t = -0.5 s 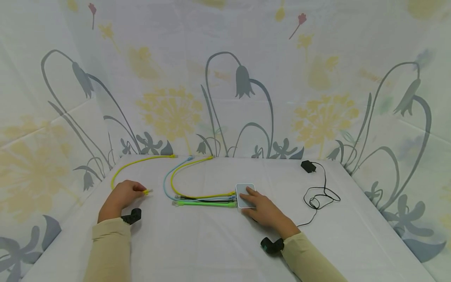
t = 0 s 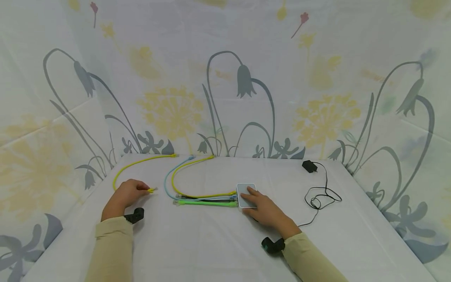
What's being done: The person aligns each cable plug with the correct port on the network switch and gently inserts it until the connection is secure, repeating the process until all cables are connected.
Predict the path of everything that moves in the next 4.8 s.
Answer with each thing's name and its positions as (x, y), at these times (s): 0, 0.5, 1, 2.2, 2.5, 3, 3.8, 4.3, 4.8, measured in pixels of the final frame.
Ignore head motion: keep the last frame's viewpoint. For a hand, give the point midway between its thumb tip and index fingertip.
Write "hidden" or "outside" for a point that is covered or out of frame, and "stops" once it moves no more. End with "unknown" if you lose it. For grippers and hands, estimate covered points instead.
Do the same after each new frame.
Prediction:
yellow ethernet cable: (125, 168) (125, 169) (126, 170) (132, 171) (133, 172) (135, 174) (142, 178) (146, 180) (150, 180)
left hand: (153, 191) (157, 189) (166, 186) (184, 186) (188, 187) (196, 187) (209, 188) (216, 189) (222, 188)

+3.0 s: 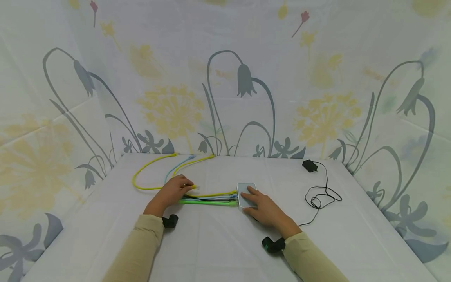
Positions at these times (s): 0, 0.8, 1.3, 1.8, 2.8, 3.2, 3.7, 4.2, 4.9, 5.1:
yellow ethernet cable: (135, 174) (142, 177) (146, 179) (150, 180) (155, 180) (156, 180) stops
left hand: (196, 187) (209, 187) (217, 188) (222, 188) (230, 187) (231, 188) stops

